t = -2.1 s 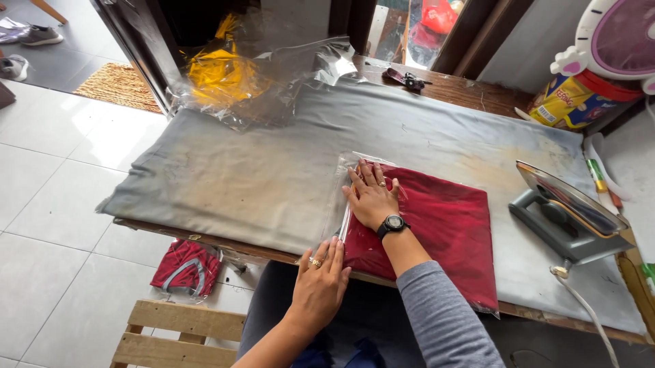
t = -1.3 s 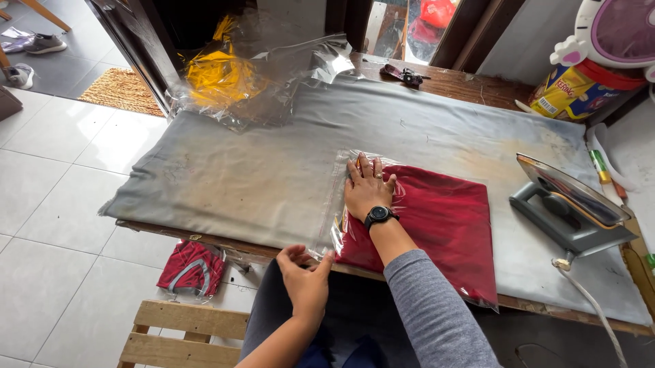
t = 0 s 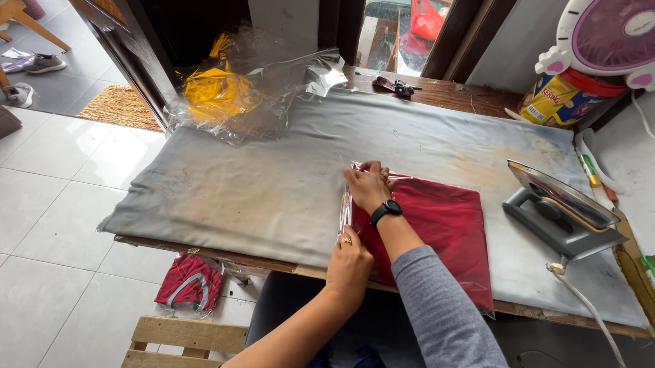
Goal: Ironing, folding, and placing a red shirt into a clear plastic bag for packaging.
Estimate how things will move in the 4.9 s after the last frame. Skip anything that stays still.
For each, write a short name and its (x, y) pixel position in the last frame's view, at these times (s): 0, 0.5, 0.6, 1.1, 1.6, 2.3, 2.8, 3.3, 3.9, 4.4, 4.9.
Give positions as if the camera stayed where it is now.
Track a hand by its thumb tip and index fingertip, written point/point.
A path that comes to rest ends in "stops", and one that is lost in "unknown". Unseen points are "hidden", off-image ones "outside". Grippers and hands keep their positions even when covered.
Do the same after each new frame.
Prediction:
folded red shirt in clear plastic bag: (418, 237) (419, 237) (419, 239) (421, 239) (420, 241) (418, 242) (423, 243) (417, 241) (406, 234) (220, 253) outside
left hand: (352, 247)/(351, 233) (347, 249)/(353, 239) (348, 250)/(353, 238) (353, 251)/(363, 236) (349, 264)/(357, 254) (367, 275)/(368, 253) (369, 236)/(356, 205) (353, 208)/(348, 196) (364, 224)/(330, 198) (171, 245)/(136, 189) outside
right hand: (341, 171)/(345, 177) (352, 164)/(352, 171) (354, 160)/(353, 164) (367, 162)/(366, 163) (366, 163)/(362, 162) (359, 170)/(364, 163) (360, 168)/(363, 165) (365, 167)/(369, 156) (463, 236)/(473, 225) (452, 249)/(455, 240) (413, 244)/(416, 236)

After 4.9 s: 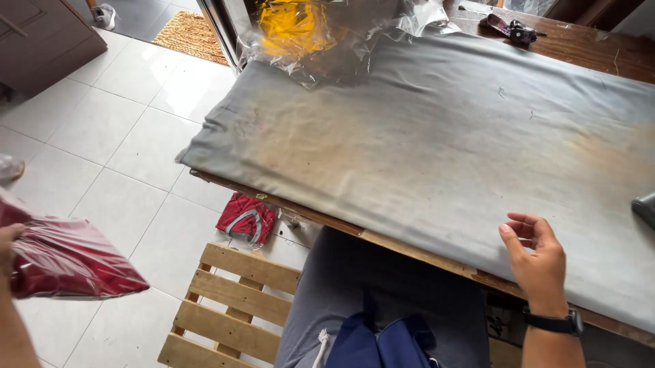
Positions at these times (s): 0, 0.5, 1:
folded red shirt in clear plastic bag: (63, 256) (174, 211) (247, 220)
left hand: (36, 221)/(24, 225) (132, 268)/(142, 244) (150, 226)/(144, 209)
right hand: (504, 228)/(510, 219) (510, 238)/(516, 230) (506, 229)/(513, 219)

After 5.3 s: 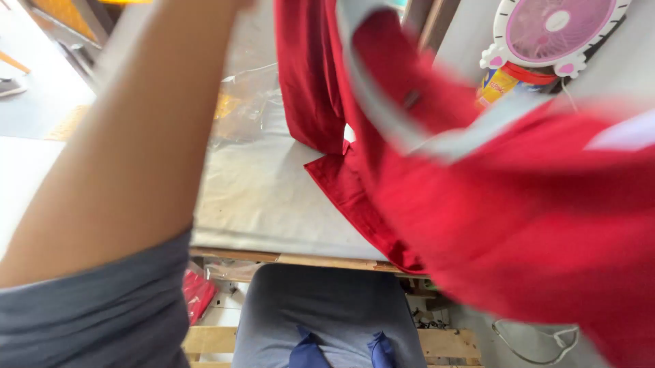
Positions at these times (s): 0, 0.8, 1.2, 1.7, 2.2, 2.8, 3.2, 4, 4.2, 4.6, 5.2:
red long-sleeved shirt with grey trim: (461, 184) (316, 277) (248, 243) (205, 190) (230, 224) (284, 233) (282, 239) (270, 239) (270, 239) (268, 237) (263, 236)
grey electric iron: hidden (515, 184) (515, 184) (515, 184) (515, 184) (515, 184) (513, 186) (374, 183) (358, 201) (321, 194) (284, 166)
left hand: (325, 10)/(327, 3) (294, 184)/(287, 139) (113, 104)/(141, 54) unknown
right hand: (550, 229)/(529, 246) (333, 216)/(355, 205) (357, 244)/(377, 240) (414, 191)/(404, 156) (494, 215)/(512, 200) (445, 236)/(448, 196) (482, 210)/(487, 200) (354, 201)/(374, 184) (342, 228)/(357, 203) (310, 231)/(319, 206) (268, 190)/(286, 173)

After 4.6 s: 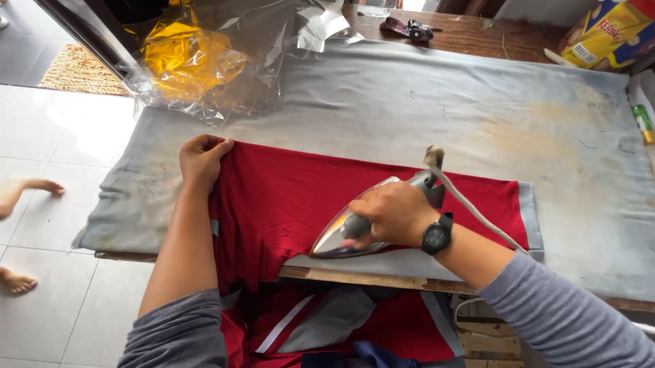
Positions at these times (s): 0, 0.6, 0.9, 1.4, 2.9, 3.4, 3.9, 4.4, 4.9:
grey electric iron: (377, 218) (325, 176) (304, 166) (369, 222) (315, 186) (361, 205) (465, 229) (456, 225) (305, 180)
left hand: (231, 141)/(226, 142) (232, 142)/(221, 141) (222, 147)/(216, 142) (221, 147)/(212, 140) (220, 147)/(211, 141) stops
right hand: (350, 239)/(362, 208) (297, 186)/(319, 163) (263, 167)/(292, 151) (353, 251)/(364, 222) (281, 198)/(302, 173) (313, 209)/(344, 191) (418, 241)/(450, 220) (419, 237)/(450, 215) (269, 186)/(294, 164)

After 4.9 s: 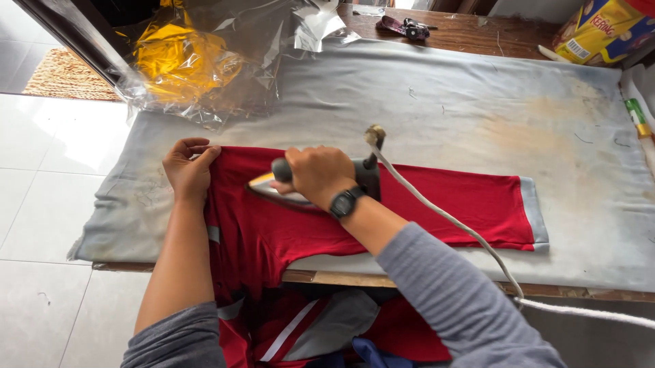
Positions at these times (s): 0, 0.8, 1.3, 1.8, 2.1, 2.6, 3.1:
grey electric iron: (315, 183) (461, 201) (488, 234) (448, 228) (363, 218) (340, 182) (474, 204)
right hand: (274, 190)/(298, 167) (426, 201)/(456, 179) (451, 234)/(488, 219) (409, 237)/(446, 218) (334, 236)/(352, 204) (304, 187)/(330, 166) (444, 211)/(470, 193)

